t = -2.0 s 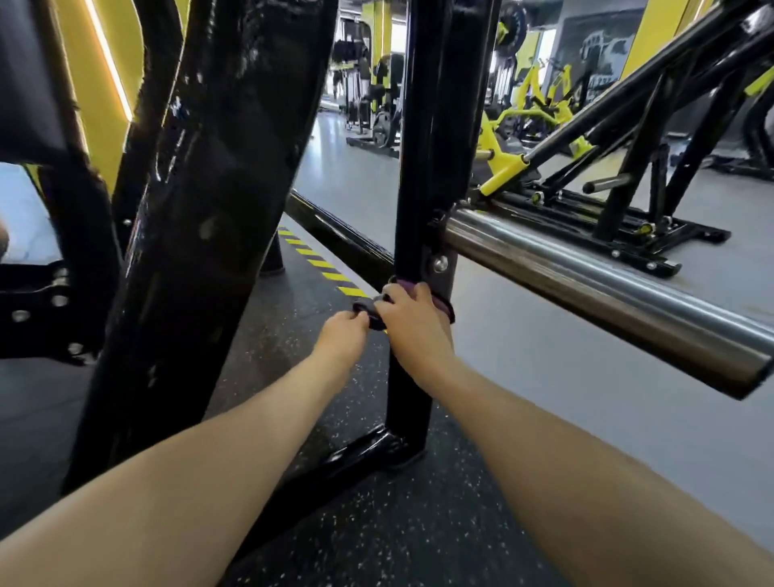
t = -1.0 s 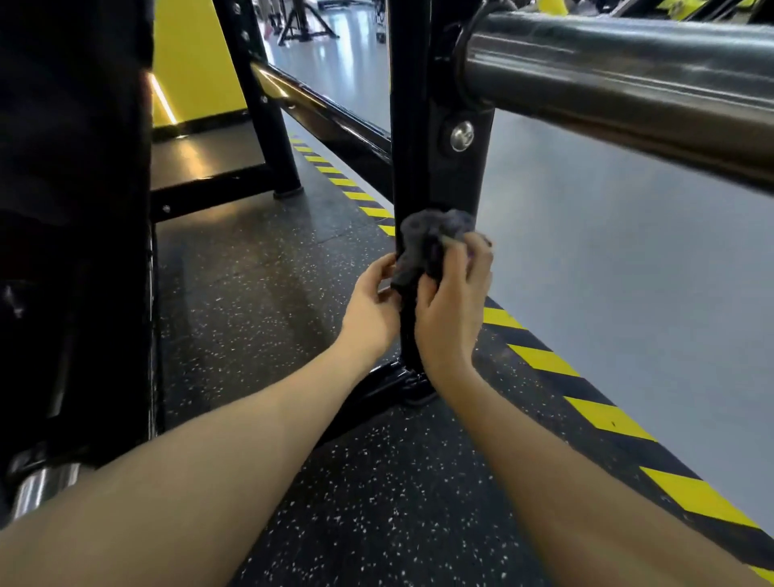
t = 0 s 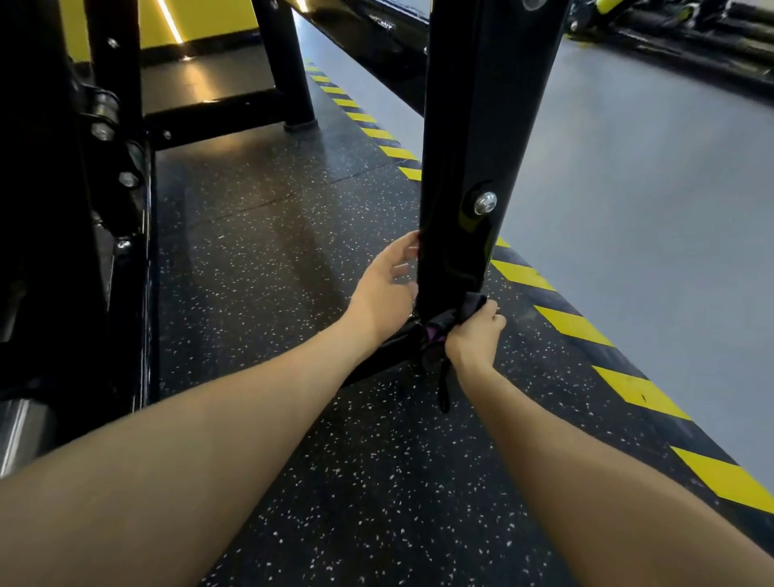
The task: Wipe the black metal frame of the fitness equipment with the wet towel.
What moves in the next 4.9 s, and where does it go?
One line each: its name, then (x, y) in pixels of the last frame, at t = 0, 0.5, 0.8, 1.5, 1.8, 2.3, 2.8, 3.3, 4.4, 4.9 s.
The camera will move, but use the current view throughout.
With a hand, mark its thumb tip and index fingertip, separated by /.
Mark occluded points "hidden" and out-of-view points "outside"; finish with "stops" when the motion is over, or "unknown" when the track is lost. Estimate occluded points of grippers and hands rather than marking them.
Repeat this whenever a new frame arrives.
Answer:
dark gray and purple towel: (447, 327) (433, 365) (486, 427) hidden hidden hidden hidden hidden hidden hidden
left hand: (406, 287)/(420, 236) (398, 309)/(404, 286) (458, 302)/(470, 284) (498, 231)/(569, 151) unknown
right hand: (467, 329)/(478, 308) (458, 358)/(455, 335) (518, 408)/(515, 391) unknown

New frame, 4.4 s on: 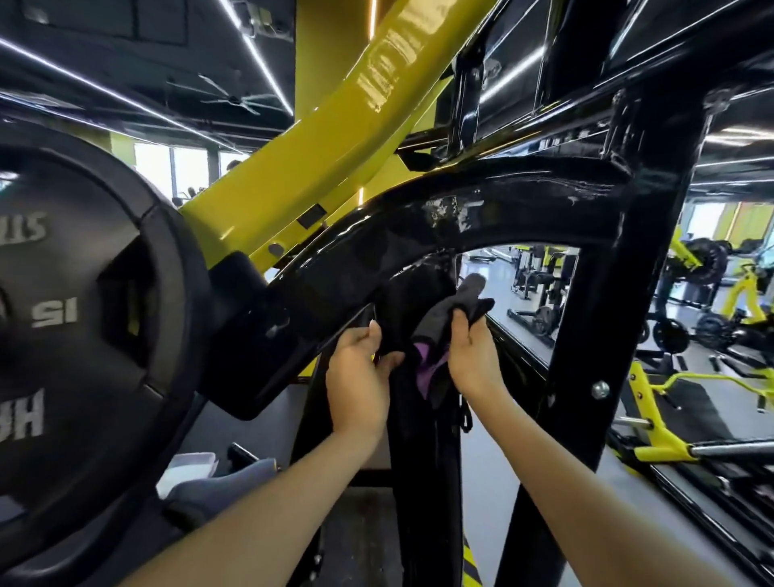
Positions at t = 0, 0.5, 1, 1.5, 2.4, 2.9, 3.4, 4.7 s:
dark gray and purple towel: (443, 333) (426, 304) (439, 302) (441, 393) (453, 454) (454, 435) (445, 400) outside
left hand: (387, 336)/(386, 338) (380, 340)/(387, 337) (387, 344)/(389, 333) (392, 390)/(382, 335) (383, 443)/(410, 400) (379, 454)/(412, 409) (374, 473)/(411, 420) outside/(438, 575)
right hand: (454, 304)/(443, 311) (449, 278)/(457, 280) (462, 276)/(468, 269) (454, 375)/(459, 365) (443, 486)/(479, 426) (438, 443)/(475, 406) (437, 411)/(469, 369) outside

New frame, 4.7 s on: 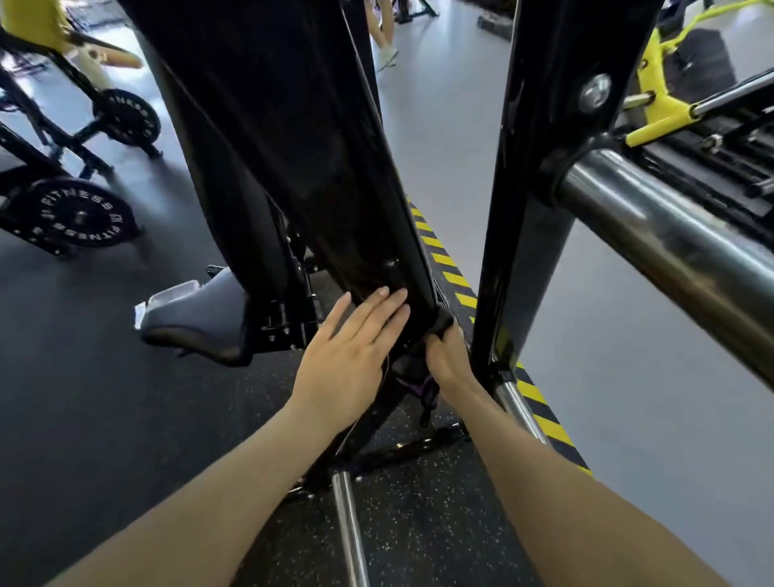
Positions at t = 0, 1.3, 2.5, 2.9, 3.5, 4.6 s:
dark gray and purple towel: (420, 361) hidden outside outside (328, 174) (389, 306)

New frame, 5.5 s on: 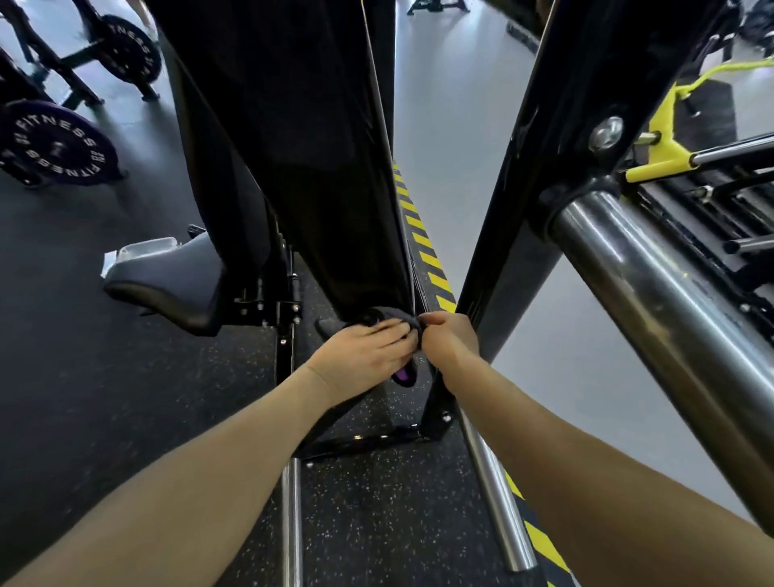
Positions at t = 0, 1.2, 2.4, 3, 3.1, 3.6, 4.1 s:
dark gray and purple towel: (387, 335) (355, 394) outside outside outside (264, 213) (283, 213)
left hand: (392, 355)/(404, 350) (357, 401)/(354, 401) outside outside outside (259, 230)/(267, 226) (288, 212)/(235, 127)
right hand: (424, 331)/(415, 313) (420, 354)/(408, 322) outside outside outside (387, 182)/(398, 147) (398, 221)/(404, 202)

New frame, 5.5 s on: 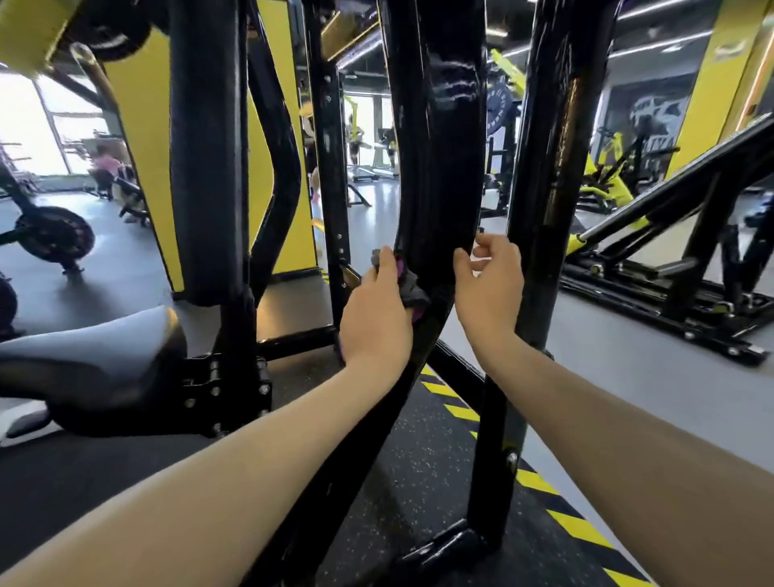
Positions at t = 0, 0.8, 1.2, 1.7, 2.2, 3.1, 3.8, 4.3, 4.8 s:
dark gray and purple towel: (405, 294) (388, 298) (419, 105) (409, 129) (412, 163) (384, 347) (337, 442) (359, 403) (366, 392)
left hand: (398, 298)/(382, 239) (384, 299)/(388, 283) (403, 68)/(376, 57) (397, 102)/(393, 85) (410, 134)/(400, 129) (378, 343)/(369, 308) (337, 435)/(327, 390) (357, 390)/(349, 355) (357, 372)/(352, 344)
right hand: (462, 245)/(473, 237) (442, 224)/(455, 201) (457, 145)/(461, 129) (446, 151)/(455, 137) (472, 162)/(459, 131) (442, 268)/(428, 241) (399, 318)/(389, 292) (406, 326)/(389, 299) (402, 343)/(383, 312)

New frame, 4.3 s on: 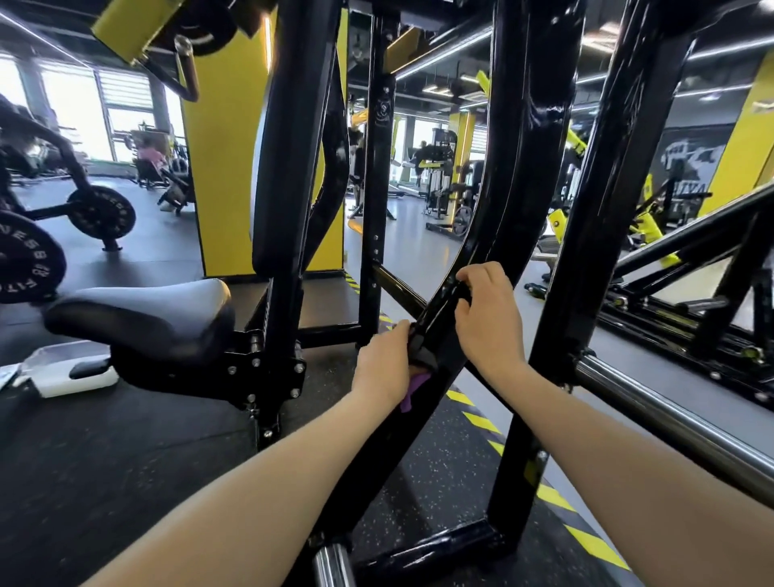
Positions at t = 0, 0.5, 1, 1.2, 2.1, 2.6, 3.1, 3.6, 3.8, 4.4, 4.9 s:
dark gray and purple towel: (417, 369) (425, 359) (390, 412) (410, 375) (339, 485) (311, 526) (326, 503) (278, 559) outside (262, 581) (263, 560)
left hand: (418, 356)/(410, 325) (420, 339)/(415, 315) (395, 400)/(388, 381) (415, 372)/(405, 340) (334, 489)/(330, 426) (324, 523)/(311, 498) (323, 500)/(315, 453) (289, 548)/(289, 506) (278, 571)/(275, 536) (263, 547)/(266, 538) (277, 513)/(256, 504)
right hand: (473, 299)/(459, 274) (468, 314)/(452, 285) (452, 356)/(434, 330) (449, 364)/(433, 334) (410, 429)/(395, 405) (399, 455)/(386, 430) (363, 477)/(351, 457) (340, 525)/(327, 503) (338, 537)/(326, 512) (331, 522)/(316, 494) (286, 533)/(292, 496)

